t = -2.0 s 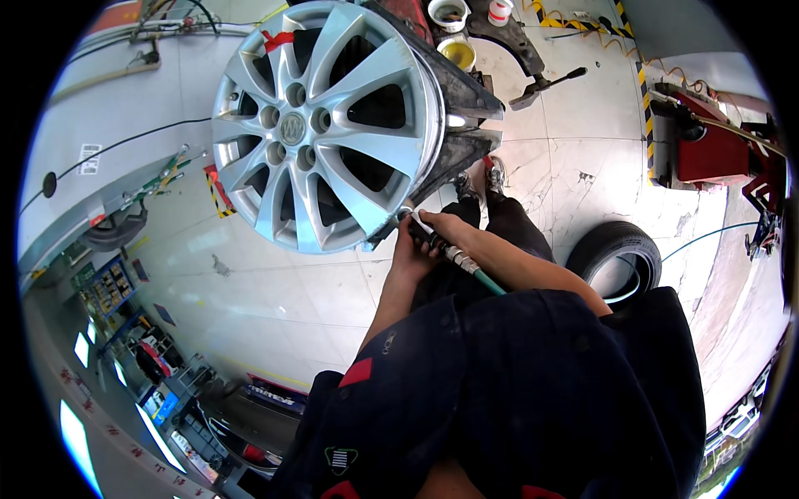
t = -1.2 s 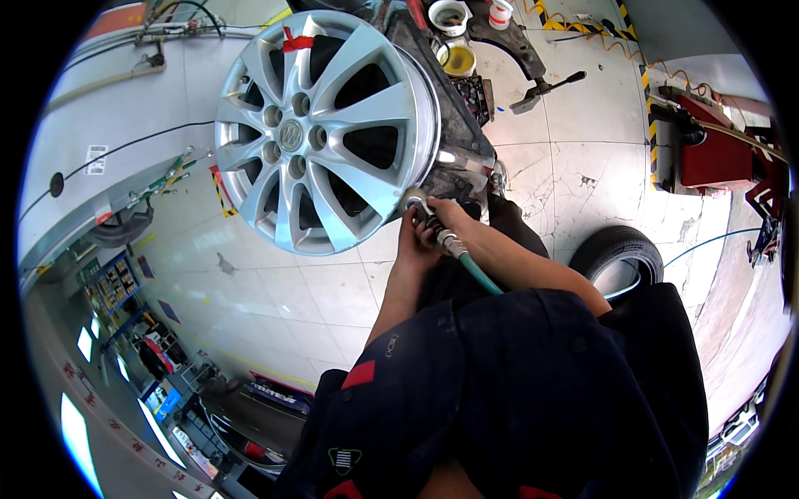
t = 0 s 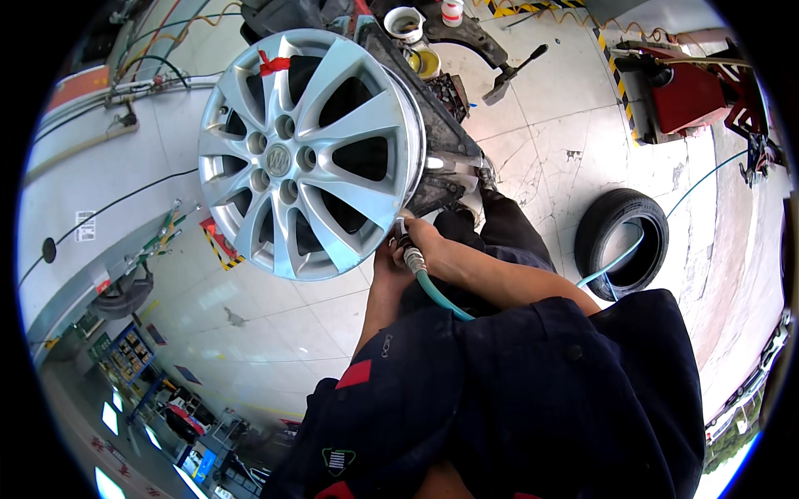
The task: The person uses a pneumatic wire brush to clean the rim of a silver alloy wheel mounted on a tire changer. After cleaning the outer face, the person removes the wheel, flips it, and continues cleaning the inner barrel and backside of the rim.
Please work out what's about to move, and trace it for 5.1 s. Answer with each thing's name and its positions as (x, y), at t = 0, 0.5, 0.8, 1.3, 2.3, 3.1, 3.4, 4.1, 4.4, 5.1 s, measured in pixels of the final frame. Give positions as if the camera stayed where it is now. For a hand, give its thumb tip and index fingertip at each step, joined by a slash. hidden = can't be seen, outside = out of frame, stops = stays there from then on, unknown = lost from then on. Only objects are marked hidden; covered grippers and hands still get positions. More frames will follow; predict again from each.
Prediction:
pneumatic wire brush tool with teal hose: (404, 243) (421, 241) (427, 239) (429, 237) (434, 227) (411, 247) (421, 249) (445, 234) (443, 236) (437, 245)
left hand: (392, 226)/(404, 223) (400, 228)/(418, 235) (404, 223)/(423, 231) (408, 222)/(426, 232) (412, 213)/(428, 221) (399, 236)/(408, 230) (400, 232)/(413, 237) (421, 216)/(435, 225) (420, 217)/(434, 226) (411, 230)/(427, 234)
right hand: (406, 221)/(392, 229) (416, 222)/(409, 241) (420, 218)/(415, 237) (424, 216)/(418, 237) (425, 206)/(424, 227) (416, 223)/(409, 233) (410, 226)/(404, 239) (432, 213)/(430, 231) (431, 214)/(428, 233) (421, 225)/(422, 243)

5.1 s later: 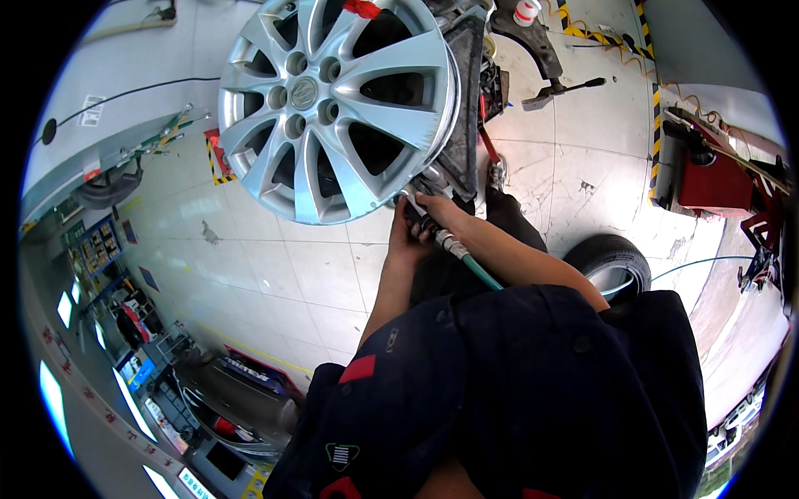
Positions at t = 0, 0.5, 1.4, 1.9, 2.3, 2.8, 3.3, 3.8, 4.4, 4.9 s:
pneumatic wire brush tool with teal hose: (423, 220) (410, 225) (441, 214) (433, 211) (430, 216) (386, 222) (401, 215) (381, 225) (423, 219) (417, 222)
left hand: (403, 197)/(417, 207) (388, 204)/(404, 210) (424, 191)/(438, 203) (414, 193)/(424, 203) (410, 198)/(422, 206) (380, 201)/(394, 197) (385, 204)/(397, 197) (374, 207)/(387, 203) (407, 200)/(417, 210) (405, 199)/(415, 210)
right hand: (415, 194)/(409, 212) (400, 199)/(395, 217) (439, 189)/(430, 206) (429, 188)/(419, 207) (427, 193)/(417, 209) (394, 195)/(379, 205) (416, 195)/(404, 201) (395, 205)/(386, 214) (429, 199)/(416, 211) (421, 204)/(411, 215)

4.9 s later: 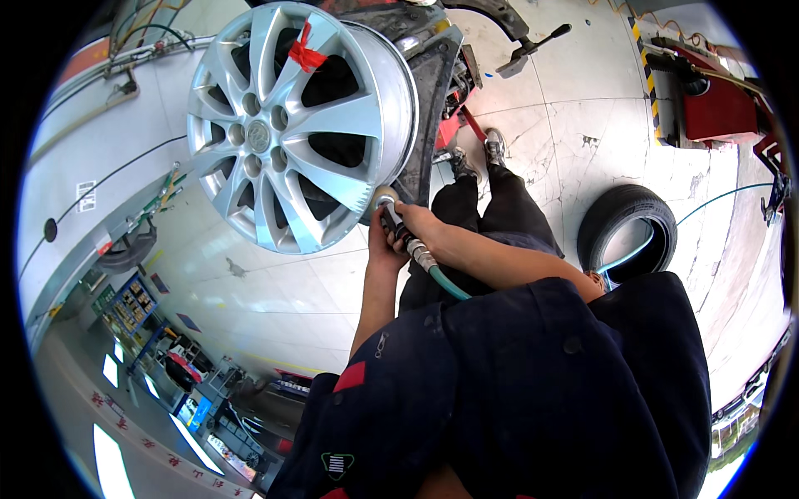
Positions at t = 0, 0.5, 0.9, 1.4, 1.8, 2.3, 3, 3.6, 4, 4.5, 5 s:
pneumatic wire brush tool with teal hose: (397, 225) (407, 223) (413, 221) (431, 205) (434, 199) (418, 205) (399, 206) (405, 194) (410, 188) (424, 186) (422, 181)
left hand: (381, 204)/(394, 213) (387, 205)/(405, 206) (392, 205)/(408, 212) (409, 191)/(424, 200) (414, 188)/(428, 196) (396, 193)/(407, 201) (379, 201)/(391, 193) (387, 189)/(396, 177) (397, 184)/(405, 176) (418, 186)/(421, 172) (409, 182)/(417, 170)
right hand: (395, 206)/(388, 220) (404, 203)/(397, 215) (411, 199)/(403, 216) (426, 183)/(418, 200) (430, 176)/(421, 194) (413, 184)/(403, 194) (403, 189)/(393, 193) (414, 173)/(402, 180) (411, 171)/(399, 173) (420, 161)/(407, 167) (416, 155)/(406, 164)

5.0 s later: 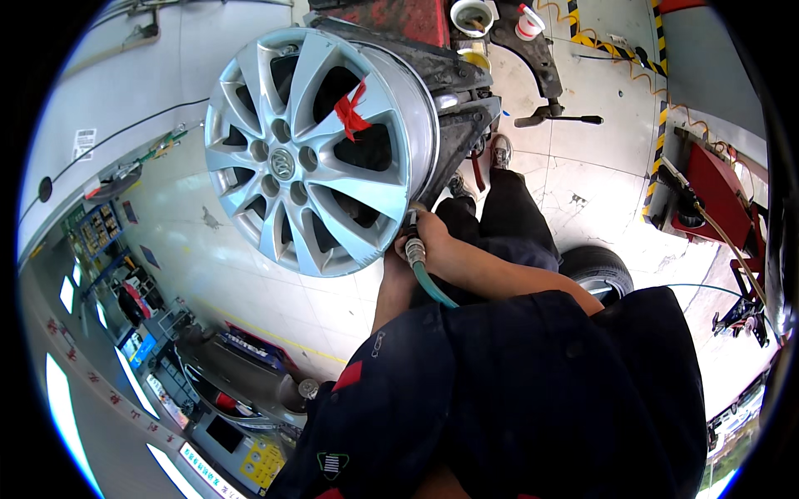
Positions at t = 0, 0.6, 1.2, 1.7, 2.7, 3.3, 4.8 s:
pneumatic wire brush tool with teal hose: (413, 233) (427, 219) (429, 243) (434, 241) (450, 220) (439, 236) (445, 235)
left hand: (402, 230)/(411, 217) (404, 216)/(421, 208) (408, 223)/(424, 230) (414, 222)/(427, 230) (432, 204)/(446, 212) (419, 219)/(434, 227) (423, 220)/(438, 225)
right hand: (414, 212)/(404, 217) (428, 205)/(417, 208) (423, 221)/(413, 237) (430, 219)/(422, 236) (449, 201)/(439, 216) (436, 215)/(428, 232) (443, 214)/(432, 228)

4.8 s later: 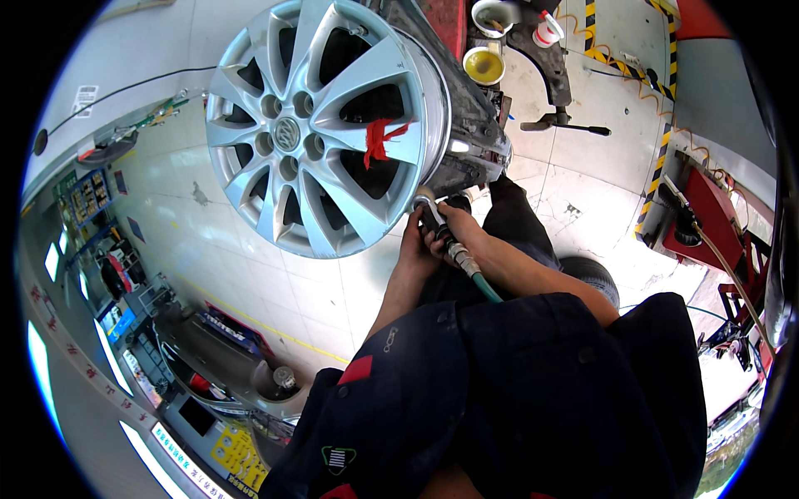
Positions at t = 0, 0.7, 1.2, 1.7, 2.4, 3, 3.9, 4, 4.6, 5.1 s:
pneumatic wire brush tool with teal hose: (437, 226) (439, 225) (460, 210) (451, 216) (451, 229) (433, 232) (419, 224) (428, 218) (416, 221) (420, 218)
left hand: (416, 209)/(431, 215) (419, 208)/(434, 217) (439, 189)/(456, 200) (430, 201)/(445, 208) (427, 206)/(444, 213) (416, 212)/(431, 216) (402, 209)/(414, 202) stops
right hand: (438, 204)/(425, 217) (438, 204)/(427, 221) (461, 187)/(449, 202) (450, 195)/(439, 212) (448, 202)/(440, 219) (434, 208)/(422, 221) (431, 202)/(417, 207) stops

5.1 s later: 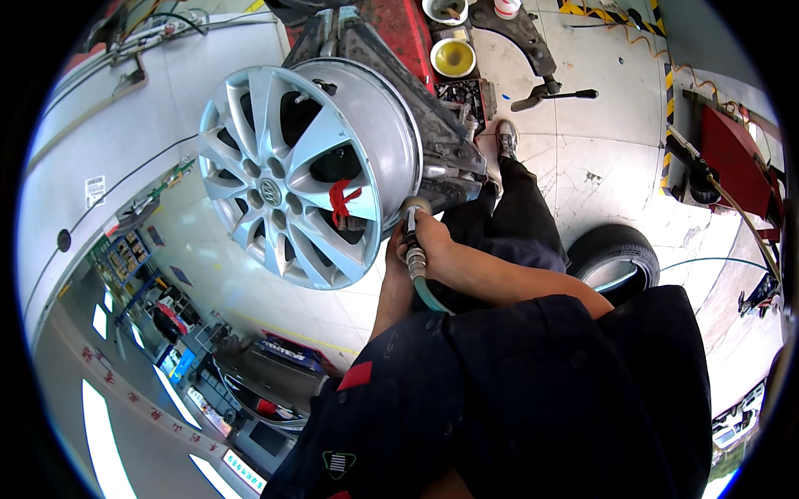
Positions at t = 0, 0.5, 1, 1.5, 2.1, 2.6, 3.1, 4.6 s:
pneumatic wire brush tool with teal hose: (412, 235) (402, 251) (402, 253) (398, 257) (385, 264) (382, 264) (401, 272) (408, 267)
left hand: (396, 227)/(410, 216) (393, 238)/(408, 234) (383, 238)/(401, 232) (388, 237)/(406, 237) (363, 248)/(380, 254) (368, 242)/(388, 250) (391, 242)/(414, 255) (393, 238)/(420, 249)
right hand: (417, 213)/(406, 224) (408, 227)/(400, 239) (402, 230)/(394, 241) (398, 239)/(392, 248) (389, 246)/(379, 257) (387, 245)/(377, 256) (401, 253)/(397, 270) (408, 247)/(404, 266)

